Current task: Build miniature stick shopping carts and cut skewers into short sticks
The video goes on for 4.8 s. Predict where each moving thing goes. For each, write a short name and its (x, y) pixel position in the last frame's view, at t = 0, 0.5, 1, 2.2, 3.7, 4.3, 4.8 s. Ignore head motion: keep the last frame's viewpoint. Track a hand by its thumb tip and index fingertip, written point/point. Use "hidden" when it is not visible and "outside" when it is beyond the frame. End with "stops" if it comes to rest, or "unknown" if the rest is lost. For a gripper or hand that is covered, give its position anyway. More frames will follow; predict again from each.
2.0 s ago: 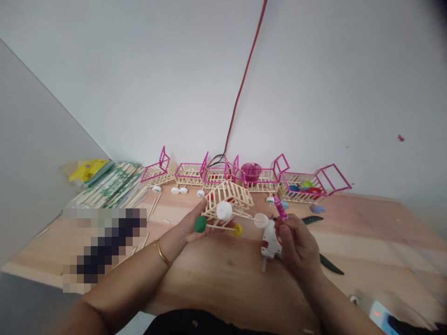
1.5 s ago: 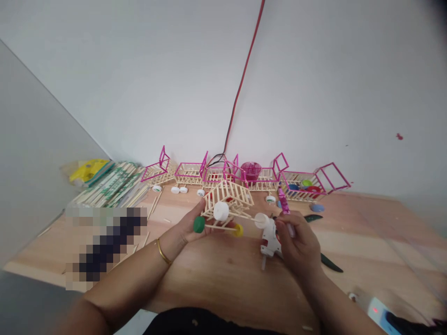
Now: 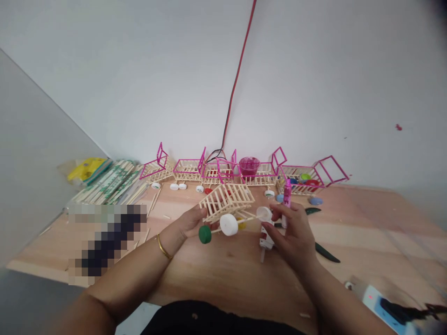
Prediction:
miniature stick cart with green, yellow and white wheels: (226, 204) (227, 203) (232, 207) (224, 203) (226, 202) (238, 219) (239, 215)
left hand: (208, 212)/(228, 196) (209, 211)/(229, 197) (215, 217)/(224, 194) (201, 195)/(228, 212) (209, 212)/(226, 194) (230, 241)/(230, 198) (232, 236)/(227, 194)
right hand: (265, 220)/(269, 207) (265, 219)/(267, 208) (269, 221)/(274, 206) (273, 222)/(274, 208) (273, 222)/(274, 207) (275, 220)/(276, 207) (266, 224)/(269, 209)

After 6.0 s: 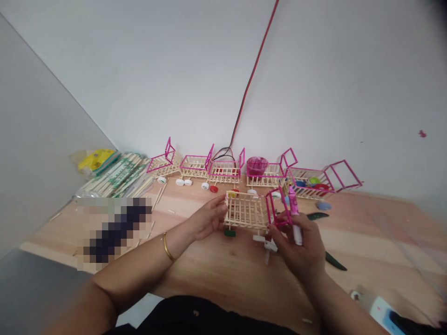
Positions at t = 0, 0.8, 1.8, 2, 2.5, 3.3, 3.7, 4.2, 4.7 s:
miniature stick cart with green, yellow and white wheels: (248, 211) (239, 202) (241, 209) (241, 211) (240, 212) (239, 212) (231, 210) (232, 213) (233, 213)
pink and white paintbrush: (295, 213) (300, 212) (302, 215) (303, 215) (300, 215) (302, 214) (297, 216) (296, 219) (295, 222)
left hand: (229, 207)/(234, 197) (222, 200)/(232, 193) (222, 200)/(232, 194) (223, 202)/(233, 195) (222, 202)/(234, 195) (223, 203)/(234, 199) (213, 192)/(230, 202) (216, 194)/(230, 204) (219, 194)/(233, 205)
right hand: (272, 226)/(278, 221) (287, 223)/(289, 213) unknown

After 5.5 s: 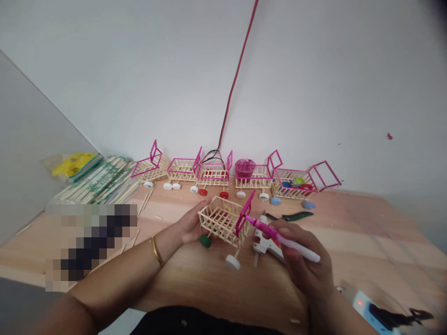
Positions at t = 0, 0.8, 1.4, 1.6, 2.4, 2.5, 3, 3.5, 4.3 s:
right hand: (286, 253)/(279, 233) (285, 249)/(279, 231) (279, 250)/(270, 234) (279, 249)/(271, 233) (280, 247)/(271, 233) (282, 249)/(272, 233) (287, 250)/(282, 230) stops

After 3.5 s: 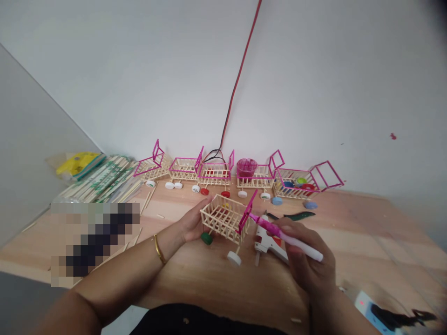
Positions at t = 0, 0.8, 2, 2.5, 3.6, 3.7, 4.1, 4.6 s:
miniature stick cart with green, yellow and white wheels: (225, 218) (225, 217) (224, 212) (232, 220) (232, 222) (228, 221) (175, 178) (169, 142)
pink and white paintbrush: (284, 236) (285, 237) (286, 209) (272, 210) hidden hidden (268, 211) (269, 212)
left hand: (212, 196)/(226, 211) (212, 197)/(225, 210) (208, 196)/(222, 204) (211, 202)/(226, 210) (216, 246)/(229, 195) (211, 245)/(224, 195) (163, 198)/(167, 163) (157, 155)/(163, 133)
right hand: (289, 248)/(283, 230) (291, 248)/(281, 231) (255, 245)/(276, 207) (247, 246)/(266, 207) unknown

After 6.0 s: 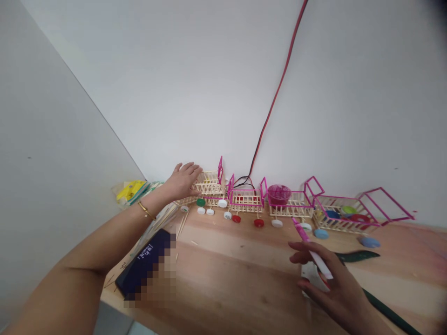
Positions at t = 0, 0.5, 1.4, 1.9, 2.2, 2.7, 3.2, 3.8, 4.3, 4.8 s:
pink and white paintbrush: (312, 249) (310, 253) (308, 252) (372, 237) (333, 220) (288, 194) (276, 195) stops
long wooden skewer: (180, 232) (180, 232) (175, 249) (200, 259) (213, 257) (241, 244) (262, 251) (286, 279) (286, 287) (295, 264)
short wooden stick piece: (210, 283) (210, 283) (210, 283) (210, 283) (210, 283) (210, 283) (210, 283) (210, 283) (239, 262) (266, 241)
left hand: (199, 193)/(203, 171) (198, 191)/(197, 169) (186, 225)/(181, 227) (210, 240)/(205, 243) (223, 241)/(219, 241) (247, 234)/(242, 231) (269, 243)/(260, 241) (228, 254)/(228, 256) unknown
right hand: (300, 275)/(300, 244) (298, 279)/(296, 248) (305, 282)/(296, 253) (371, 245)/(355, 224) (339, 221)/(324, 211) (293, 195)/(295, 184) (272, 253)/(269, 245) (272, 254)/(275, 260) (268, 261)/(273, 272) (283, 244)/(279, 255)

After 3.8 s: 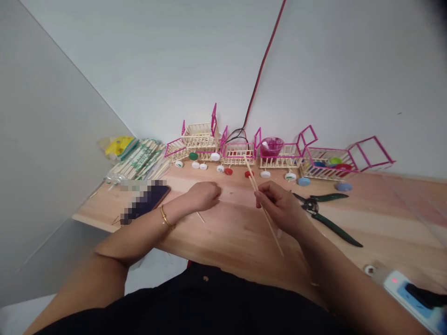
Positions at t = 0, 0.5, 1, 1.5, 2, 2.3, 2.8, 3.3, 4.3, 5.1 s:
long wooden skewer: (264, 207) (262, 212) (273, 194) (278, 179) (258, 183) (256, 183) (259, 187) (255, 179) (246, 193) (239, 186)
short wooden stick piece: (201, 218) (226, 201) (251, 184) (249, 195) (251, 197) hidden hidden hidden hidden hidden
right hand: (255, 193)/(258, 198) (251, 198)/(254, 207) (266, 184)/(262, 194) (255, 194)/(253, 195) (249, 202)/(247, 204) (248, 203)/(245, 205) (246, 203)/(244, 205) (243, 209)/(245, 218) (238, 218)/(242, 227) (249, 201)/(254, 212)

